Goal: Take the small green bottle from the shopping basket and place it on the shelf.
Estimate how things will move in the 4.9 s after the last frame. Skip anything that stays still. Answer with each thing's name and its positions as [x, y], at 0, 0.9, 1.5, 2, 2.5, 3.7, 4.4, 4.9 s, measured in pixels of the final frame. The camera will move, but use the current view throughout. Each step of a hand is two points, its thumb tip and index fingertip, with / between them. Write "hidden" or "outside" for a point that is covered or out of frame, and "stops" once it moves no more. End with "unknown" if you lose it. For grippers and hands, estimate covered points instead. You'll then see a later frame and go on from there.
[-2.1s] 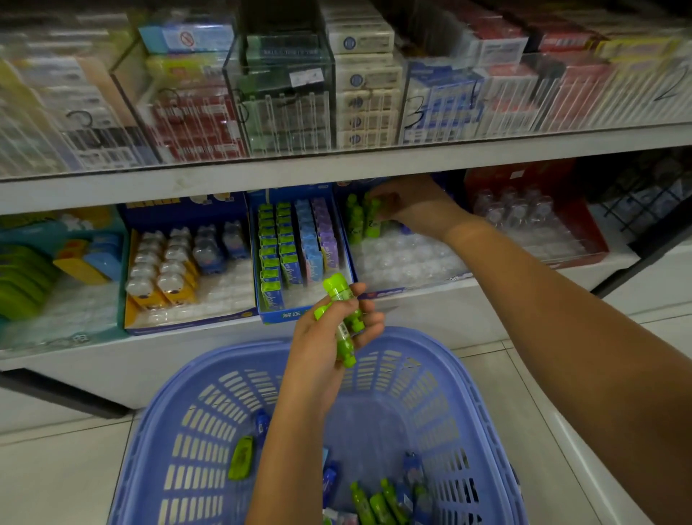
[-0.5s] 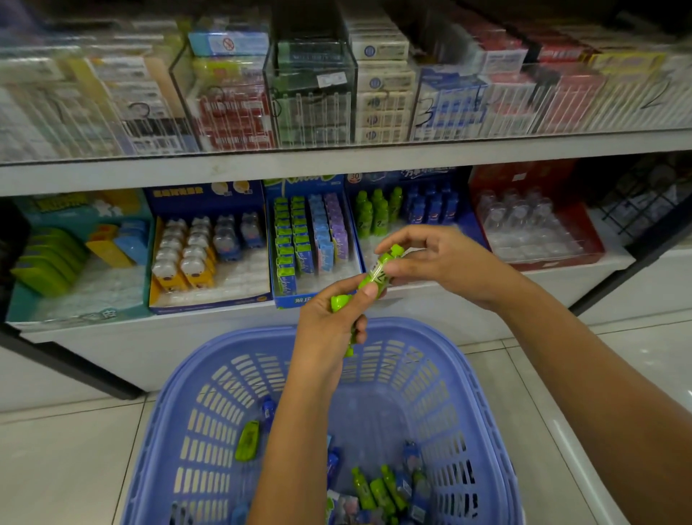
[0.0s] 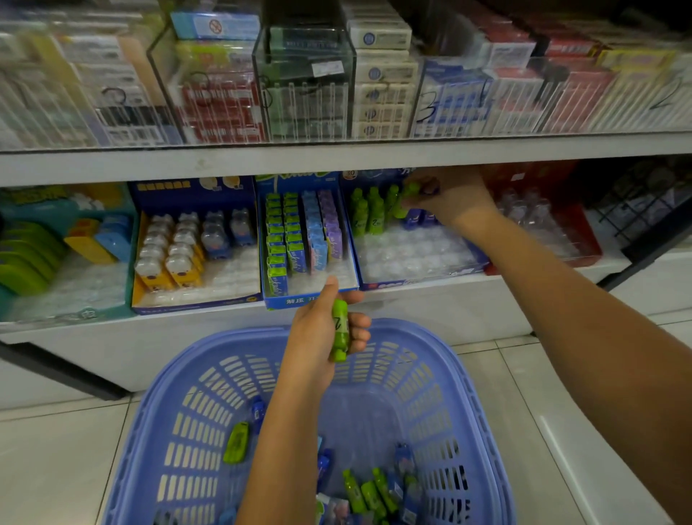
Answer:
small green bottle: [404, 200] [393, 213] stops
small green bottle: [341, 330] [337, 315] [371, 278] [368, 225] [363, 232] stops
left hand: [336, 278]/[364, 299] [328, 275]/[359, 292] [363, 287]/[360, 268] [372, 309]/[351, 267] [361, 313]/[351, 268] [325, 505]/[322, 488] [363, 494]/[349, 481] [344, 437]/[324, 457]
right hand: [402, 201]/[405, 184] [389, 210]/[396, 183] [383, 274]/[375, 267] [363, 227]/[369, 209] [359, 236]/[366, 221] [374, 514]/[353, 474] outside/[379, 494] [384, 490]/[372, 475]

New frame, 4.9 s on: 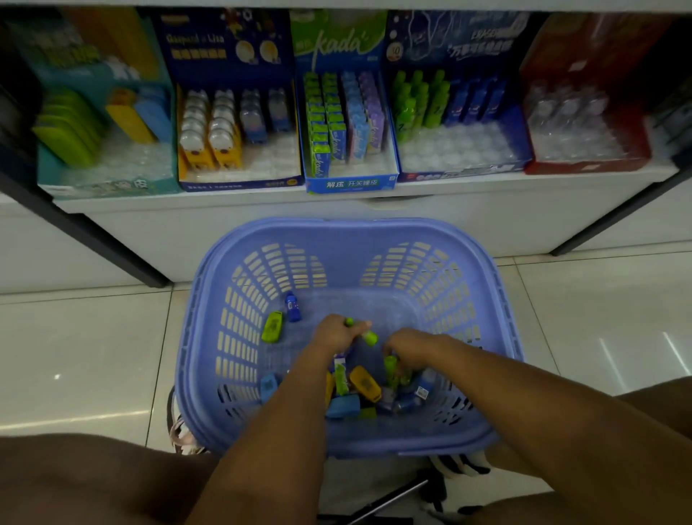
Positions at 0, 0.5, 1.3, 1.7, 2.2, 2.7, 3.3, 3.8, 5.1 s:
small green bottle: [391, 369] [413, 297] [433, 116] [425, 117] stops
small green bottle: hidden [402, 278] [416, 195] [414, 189] [417, 183] [413, 172] [441, 115] [442, 120] hidden
small green bottle: [362, 331] [367, 307] [395, 230] [392, 225] [385, 220] [378, 183] [379, 212] [388, 203] [408, 138]
left hand: [369, 324]/[352, 337] [412, 277]/[405, 293] [425, 200]/[426, 209] [417, 195]/[424, 201] [412, 190]/[411, 191] [419, 172]/[404, 172] [374, 182]/[393, 178] [385, 170]/[397, 153] [424, 208]/[427, 161]
right hand: [402, 368]/[391, 358] [411, 282]/[401, 275] [432, 113]/[440, 96] [420, 114]/[421, 89] [427, 125]/[431, 91] [413, 197]/[401, 165] [439, 117]/[444, 95] [442, 130]/[450, 100] [400, 136]/[418, 126]

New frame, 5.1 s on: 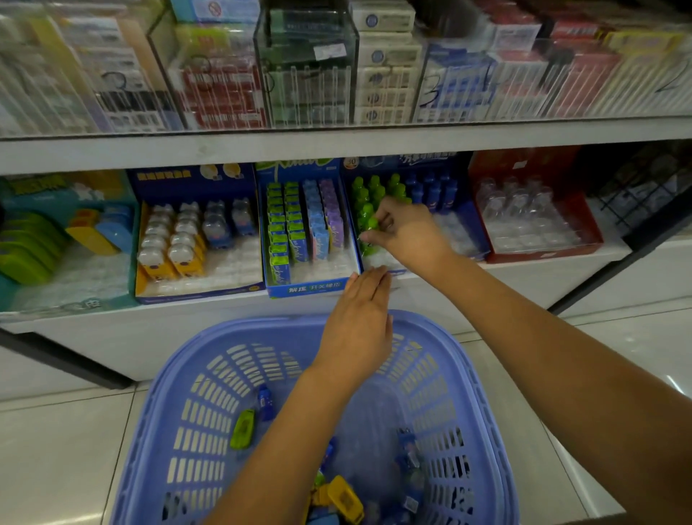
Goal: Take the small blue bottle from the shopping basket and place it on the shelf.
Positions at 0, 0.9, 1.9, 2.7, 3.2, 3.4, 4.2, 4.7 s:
small blue bottle with clear cap: [412, 499] [412, 499] [412, 499] [342, 413] [261, 273] [229, 225] [197, 240] [197, 240]
small blue bottle with clear cap: hidden hidden [327, 396] [282, 377] [200, 336] [173, 326] [193, 311] [208, 294]
small blue bottle with clear cap: hidden hidden [342, 408] [284, 387] [213, 330] [190, 325] [205, 311] [211, 308]
left hand: [389, 307]/[388, 260] [315, 471]/[310, 458] [341, 399]/[344, 404] [295, 381]/[293, 384] [215, 333]/[213, 336] [183, 324]/[189, 324] [206, 313]/[187, 309] [194, 310]/[188, 289]
right hand: [361, 235]/[378, 224] [393, 467]/[386, 413] [332, 384]/[328, 383] [349, 414]/[343, 402] [266, 263]/[265, 248] [232, 219]/[229, 203] [142, 269]/[200, 274] [188, 275]/[207, 283]

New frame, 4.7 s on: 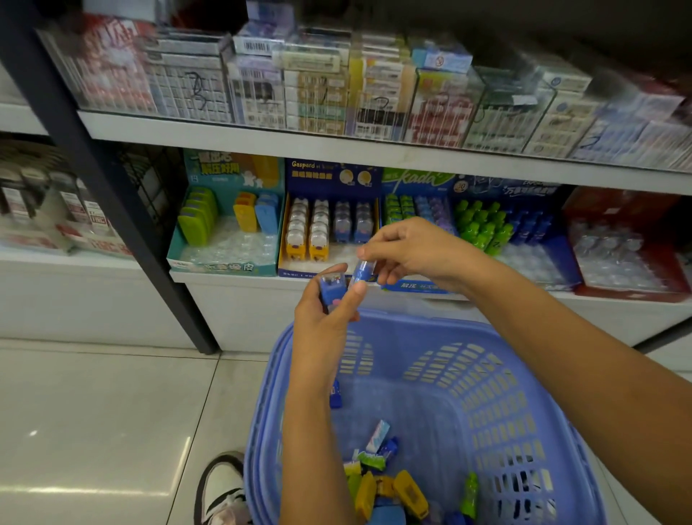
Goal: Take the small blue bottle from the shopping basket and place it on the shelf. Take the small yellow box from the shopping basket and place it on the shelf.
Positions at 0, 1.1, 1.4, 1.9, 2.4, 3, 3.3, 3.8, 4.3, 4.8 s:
small blue bottle with clear cap: [364, 271] [345, 236] stops
small blue bottle with clear cap: [332, 289] [313, 292] [312, 292] [323, 269] [357, 236] [364, 240] stops
small yellow box: [410, 494] [410, 494] [410, 494] [410, 494] [410, 494] [410, 494] [410, 494] [410, 494] [417, 464] [430, 376]
small yellow box: [365, 497] [365, 497] [365, 497] [365, 497] [365, 497] [365, 497] [365, 497] [365, 497] [374, 473] [390, 368]
small yellow bottle with white top: [386, 486] [386, 486] [386, 486] [386, 486] [386, 486] [386, 486] [386, 486] [386, 486] [394, 426] [402, 359]
left hand: [360, 279]/[348, 264] [300, 274]/[319, 269] [294, 279]/[318, 269] [308, 268]/[332, 259] [366, 290]/[351, 256] [356, 266]/[353, 224] [354, 275]/[351, 245] [378, 435]/[366, 426] [372, 489]/[361, 476] [413, 353]/[420, 358]
right hand: [354, 252]/[360, 262] [333, 220]/[356, 235] [327, 219]/[354, 231] [322, 287]/[338, 281] [367, 227]/[367, 216] [371, 225]/[367, 223] [375, 232]/[369, 225] [399, 489]/[404, 484] [407, 462]/[425, 460] [407, 374]/[413, 363]

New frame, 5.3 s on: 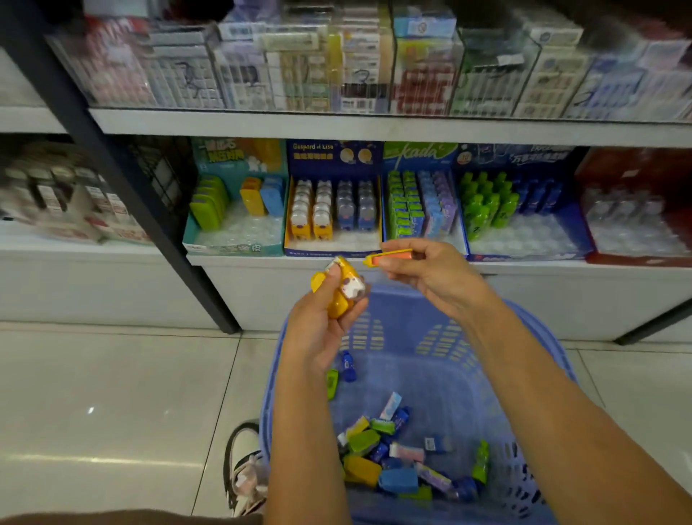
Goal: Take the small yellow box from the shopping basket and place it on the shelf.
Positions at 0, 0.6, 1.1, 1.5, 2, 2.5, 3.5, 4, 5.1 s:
small yellow box: [389, 258] [254, 200] [252, 207] stops
small yellow box: [329, 296] [212, 277] [213, 278] [218, 277] [317, 265] [305, 277] [250, 243] [235, 216] [247, 213]
small yellow bottle with white top: [348, 278] [229, 260] [228, 259] [236, 258] [348, 239] [304, 226] hidden hidden hidden
left hand: [337, 268]/[350, 271] [223, 260]/[228, 254] [227, 266]/[230, 257] [232, 265]/[237, 254] [327, 256]/[336, 249] [295, 261]/[312, 267] [245, 246]/[246, 232] [225, 219]/[219, 197] [261, 253]/[254, 233]
right hand: [380, 261]/[380, 250] [256, 200]/[255, 186] [244, 182]/[249, 173] [236, 228]/[229, 210] [348, 237]/[343, 227] [307, 222]/[309, 210] [251, 238]/[248, 219] [212, 206]/[219, 197] [241, 199]/[245, 194]

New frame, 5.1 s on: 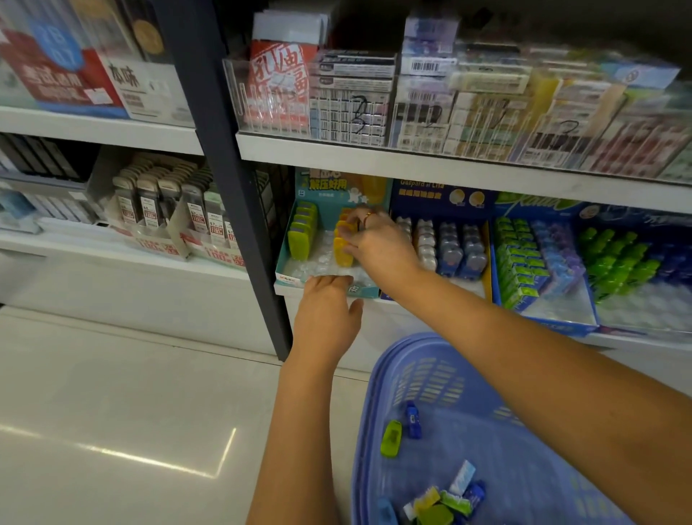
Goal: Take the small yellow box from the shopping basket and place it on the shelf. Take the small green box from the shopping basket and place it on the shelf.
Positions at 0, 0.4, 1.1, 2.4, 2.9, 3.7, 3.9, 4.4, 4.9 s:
small light blue box: hidden outside outside [490, 319] [373, 238] [367, 241] [364, 240] [366, 243] [365, 247]
small green box: [436, 516] [436, 516] hidden [394, 315] [334, 308] [336, 312] [334, 308] [333, 302] [327, 289]
left hand: [357, 293]/[348, 269] [396, 312]/[386, 325] [440, 493]/[432, 481] [427, 304]/[430, 302] [320, 280]/[345, 288] [340, 304]/[348, 296] [342, 303]/[348, 294] [340, 299]/[345, 294] [332, 297]/[321, 270]
right hand: [341, 232]/[343, 227] [409, 294]/[411, 284] outside [456, 282]/[443, 269] [374, 230]/[369, 219] [374, 228]/[364, 220] [365, 231]/[361, 219] [368, 239]/[363, 230] [369, 232]/[366, 224]

